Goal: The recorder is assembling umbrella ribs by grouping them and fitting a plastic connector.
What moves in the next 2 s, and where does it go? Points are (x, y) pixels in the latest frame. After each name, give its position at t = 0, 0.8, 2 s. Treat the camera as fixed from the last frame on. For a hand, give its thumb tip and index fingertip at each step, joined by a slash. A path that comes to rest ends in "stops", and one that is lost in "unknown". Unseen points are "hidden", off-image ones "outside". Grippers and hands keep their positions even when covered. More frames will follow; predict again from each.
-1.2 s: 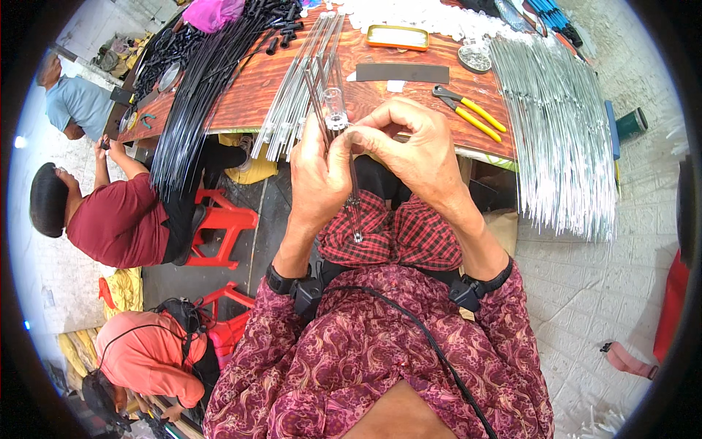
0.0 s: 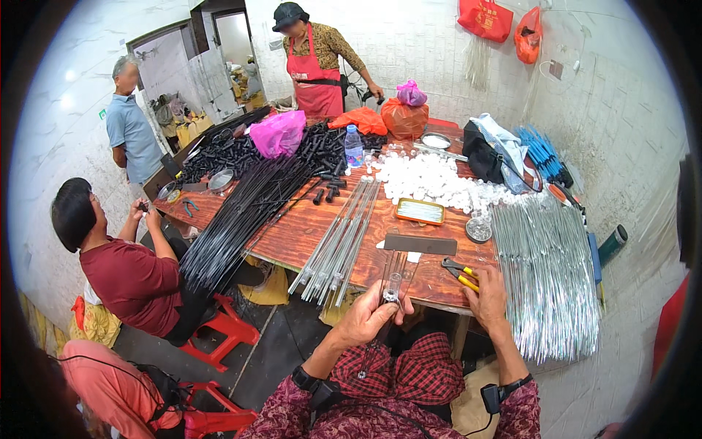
yellow-handled pliers: (464, 274) (434, 311) (416, 316)
left hand: (395, 304)/(402, 295) (390, 295)/(397, 278) (384, 294)/(390, 278)
right hand: (469, 288)/(477, 272) (436, 326)/(438, 319) (413, 331)/(414, 334)

